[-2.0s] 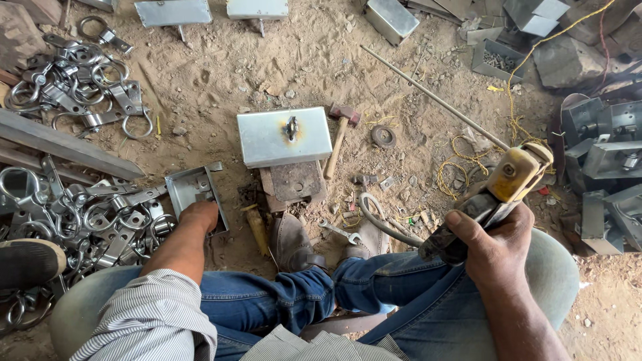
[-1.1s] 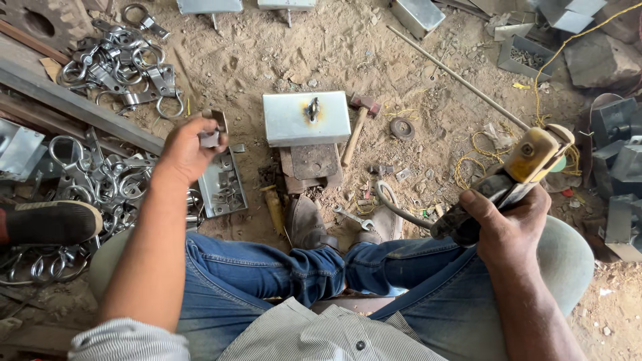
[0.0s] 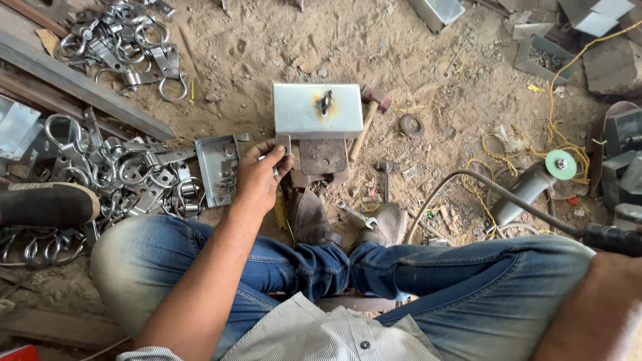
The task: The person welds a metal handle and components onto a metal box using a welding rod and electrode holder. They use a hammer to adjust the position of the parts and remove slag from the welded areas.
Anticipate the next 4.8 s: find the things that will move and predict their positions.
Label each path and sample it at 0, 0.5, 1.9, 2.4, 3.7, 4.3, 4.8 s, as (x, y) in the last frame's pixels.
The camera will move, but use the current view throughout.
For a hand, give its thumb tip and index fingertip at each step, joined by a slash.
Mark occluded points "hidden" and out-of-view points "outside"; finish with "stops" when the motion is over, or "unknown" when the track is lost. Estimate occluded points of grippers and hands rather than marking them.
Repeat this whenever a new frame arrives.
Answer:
yellow and black electrode holder with welding rod: (620, 239) (598, 219) (606, 213) (608, 231) (617, 217) (623, 218) (615, 201)
small metal tab with a hole: (283, 144) (287, 136) (287, 136) (275, 136) (292, 133) stops
left hand: (281, 146)/(278, 142) (288, 145)/(282, 135) (295, 148)/(284, 143) (277, 135)/(274, 140) (291, 143)/(284, 140) (282, 137)/(283, 138) (289, 137)/(289, 137)
right hand: (638, 221)/(630, 224) (615, 207)/(610, 208) (603, 201)/(623, 197) (637, 210)/(633, 211) (615, 198)/(637, 195) (616, 201)/outside (568, 200)/(587, 198)

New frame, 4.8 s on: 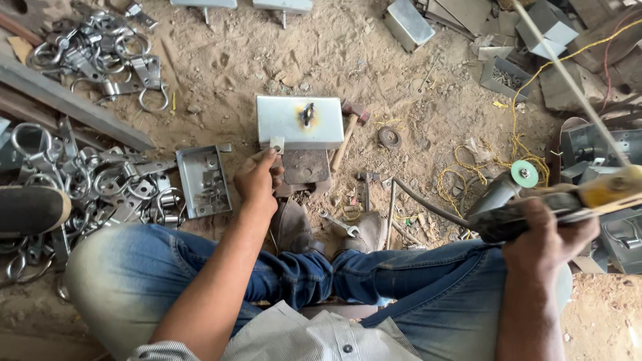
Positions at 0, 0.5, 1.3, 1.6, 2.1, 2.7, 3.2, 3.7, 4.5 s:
yellow and black electrode holder with welding rod: (572, 204) (436, 202) (452, 212) (423, 228) (410, 238) (410, 242) (410, 237) (410, 238) (417, 239)
left hand: (275, 152)/(276, 153) (280, 152)/(270, 154) (273, 152)/(268, 153) (272, 151)/(266, 153) (273, 151)/(264, 155) (273, 151)/(263, 155) (274, 150)/(263, 158) stops
right hand: (533, 204)/(549, 202) (409, 231)/(419, 204) (418, 240)/(427, 217) (400, 260)/(408, 231) (387, 269)/(394, 235) (386, 269)/(396, 236) (387, 267)/(398, 229) (390, 269)/(398, 230) (393, 267)/(404, 236)

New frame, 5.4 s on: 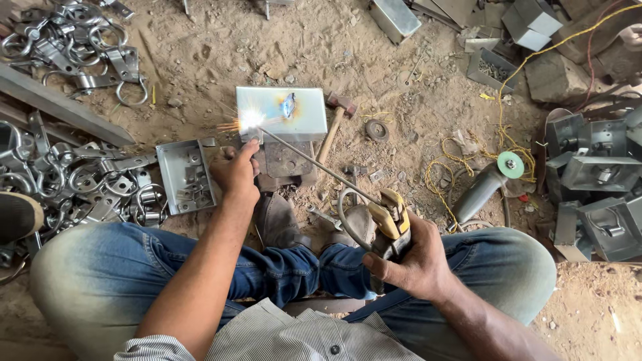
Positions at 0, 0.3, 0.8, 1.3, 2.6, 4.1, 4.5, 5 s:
yellow and black electrode holder with welding rod: (389, 231) (395, 228) (390, 228) (406, 213) (394, 231) (408, 227) (406, 227) (403, 248)
left hand: (256, 144)/(236, 153) (255, 144)/(235, 156) (256, 143)/(237, 154) (256, 143)/(237, 154) (257, 143)/(239, 154) (256, 142)/(236, 155) (259, 144)/(238, 156) (343, 264)/(345, 259)
right hand: (369, 261)/(374, 224) (370, 260)/(383, 228) (368, 260)/(376, 220) (384, 247)/(387, 228) (376, 259)/(385, 231) (384, 255)/(394, 231) (380, 255)/(392, 228) (375, 274)/(387, 258)

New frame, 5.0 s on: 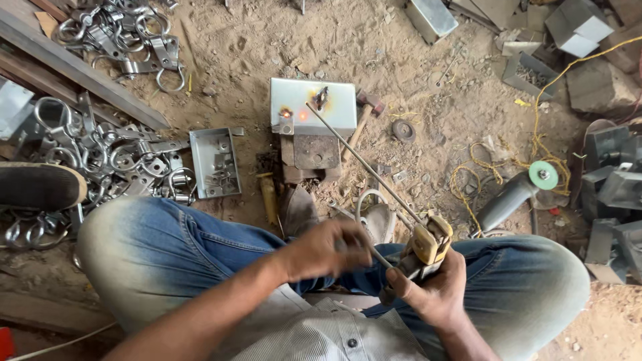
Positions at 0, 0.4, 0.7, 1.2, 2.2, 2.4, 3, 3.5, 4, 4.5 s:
yellow and black electrode holder with welding rod: (423, 253) (413, 267) (413, 268) (410, 269) (411, 267) (411, 267) (407, 265) (414, 264) stops
left hand: (362, 262)/(363, 258) (379, 308)/(387, 293) (376, 310)/(375, 300) (379, 309)/(386, 298) (376, 306)/(391, 293) (378, 310)/(389, 298) (375, 302)/(383, 287) (381, 303)/(390, 293) (380, 301)/(393, 286) (380, 303)/(389, 293)
right hand: (392, 276)/(405, 261) (386, 287)/(400, 268) (382, 287)/(401, 271) (382, 291)/(398, 267) (381, 286)/(395, 269) (382, 285)/(398, 263) stops

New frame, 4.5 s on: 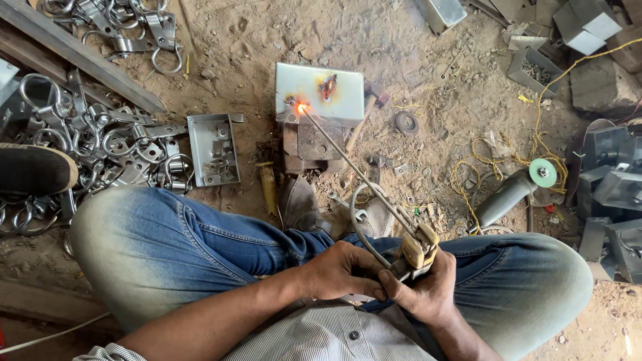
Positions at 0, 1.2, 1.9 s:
yellow and black electrode holder with welding rod: (415, 256) (404, 242) (402, 240)
left hand: (381, 296)/(390, 287) (376, 274)/(393, 280) (377, 271)/(390, 280)
right hand: (385, 274)/(401, 259) (375, 271)/(404, 229) (374, 270)/(403, 229)

